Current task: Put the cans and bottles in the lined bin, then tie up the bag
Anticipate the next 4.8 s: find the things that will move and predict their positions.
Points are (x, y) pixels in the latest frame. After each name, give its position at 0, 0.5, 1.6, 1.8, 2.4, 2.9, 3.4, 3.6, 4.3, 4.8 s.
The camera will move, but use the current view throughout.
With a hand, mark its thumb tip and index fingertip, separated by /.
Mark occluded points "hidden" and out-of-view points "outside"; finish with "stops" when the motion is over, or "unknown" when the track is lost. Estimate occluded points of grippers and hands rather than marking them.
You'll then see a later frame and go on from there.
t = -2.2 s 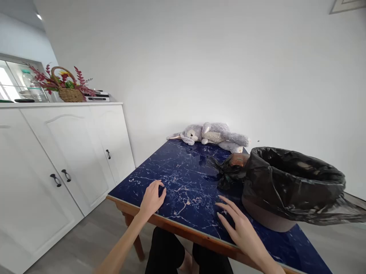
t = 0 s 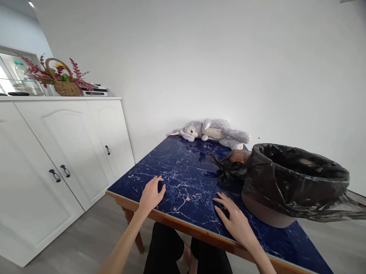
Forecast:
black plastic bag: (232, 167) (232, 167) (232, 167) (232, 167) (232, 167) (232, 167) (232, 167) (232, 167) (225, 169) (186, 181)
left hand: (165, 185)/(164, 181) (164, 185)/(164, 182) (162, 185)/(164, 181) (160, 185)/(162, 183) (157, 184)/(160, 184) (157, 184)/(160, 184) (158, 184)/(160, 184) (157, 183)/(160, 184) (156, 184)/(158, 187) (172, 197)/(174, 189)
right hand: (216, 207)/(213, 200) (216, 207)/(213, 200) (217, 207)/(213, 201) (216, 207)/(213, 201) (216, 205)/(212, 201) (216, 203)/(212, 201) (216, 203)/(213, 200) (216, 205)/(213, 201) (212, 182)/(212, 179) (196, 197)/(191, 194)

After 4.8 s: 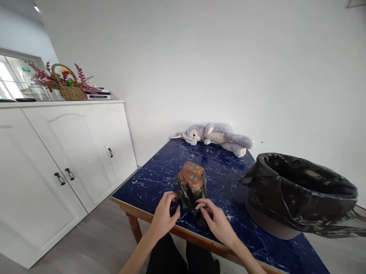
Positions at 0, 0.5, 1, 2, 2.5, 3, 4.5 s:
black plastic bag: (192, 190) (198, 196) (197, 194) (193, 210) (195, 211) hidden (178, 203)
left hand: (177, 205)/(180, 197) (187, 213)/(190, 206) (167, 187)/(171, 181) (173, 209)/(174, 215) (182, 218)/(190, 210) unknown
right hand: (202, 207)/(196, 202) (201, 223)/(194, 208) (218, 213)/(217, 213) (222, 252)/(203, 247) (235, 217)/(223, 215) (227, 200)/(222, 200) (227, 201)/(224, 201)

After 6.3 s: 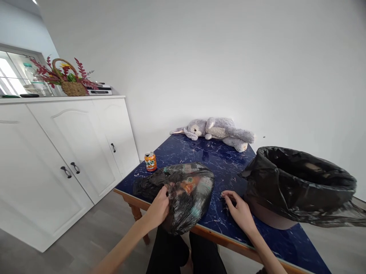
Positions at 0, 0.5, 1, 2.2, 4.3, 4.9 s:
black plastic bag: (182, 194) (184, 191) (182, 202) (179, 206) (180, 200) (186, 200)
orange soda can: hidden hidden (169, 201) (137, 169) (141, 167) (141, 167)
left hand: (173, 202)/(182, 191) (191, 195)/(193, 182) (161, 219)/(161, 195) (146, 167)/(135, 161) unknown
right hand: (226, 195)/(223, 195) (225, 197)/(222, 196) (225, 198)/(222, 197) (225, 198)/(223, 198) (205, 211)/(200, 204) (221, 208)/(217, 198)

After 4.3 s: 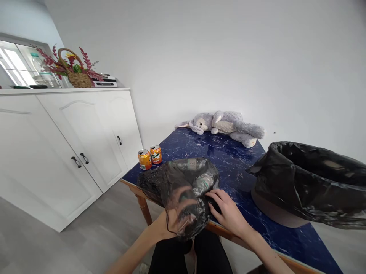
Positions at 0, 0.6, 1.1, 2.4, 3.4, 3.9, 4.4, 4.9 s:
black plastic bag: (184, 192) (190, 192) (191, 193) (189, 191) (194, 193) (194, 189) stops
clear bottle with teal cap: hidden hidden (172, 189) (167, 144) (168, 141) stops
right hand: (210, 204)/(205, 197) (225, 202)/(221, 192) (226, 201)/(223, 190) (227, 199)/(224, 190) stops

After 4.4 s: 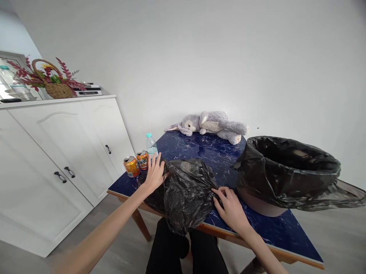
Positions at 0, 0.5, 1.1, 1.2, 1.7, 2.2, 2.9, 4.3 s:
black plastic bag: (183, 193) (183, 193) (185, 188) (185, 188) (184, 192) (182, 193) (181, 198) (179, 203)
clear bottle with teal cap: hidden hidden hidden hidden (175, 174) (172, 173) (168, 172) (163, 178)
left hand: (168, 171)/(166, 165) (165, 179)/(169, 178) (174, 170)/(177, 159) (176, 170)/(178, 158) (178, 176)/(178, 169) (167, 170)/(166, 165) (165, 164)/(165, 161) (157, 166)/(158, 162)

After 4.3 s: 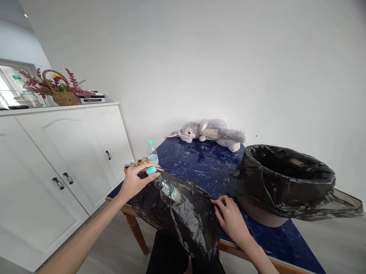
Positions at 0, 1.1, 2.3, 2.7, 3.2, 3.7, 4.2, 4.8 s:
black plastic bag: (179, 211) (180, 211) (180, 202) (190, 195) (188, 220) (190, 214) (190, 202) (187, 203)
clear bottle with teal cap: (165, 185) (154, 164) stops
left hand: (159, 172)/(159, 168) (155, 148)/(153, 147) (160, 166)/(156, 156) (157, 170)/(154, 164) (174, 194)/(180, 180) (161, 214)/(168, 202) (187, 240)/(200, 219) (153, 200)/(156, 201)
right hand: (217, 206)/(213, 203) (216, 207)/(213, 201) (203, 179)/(206, 181) (221, 183)/(221, 183) (195, 206)/(198, 190) (210, 207)/(210, 193) (210, 190)/(216, 181) (223, 219)/(221, 219)

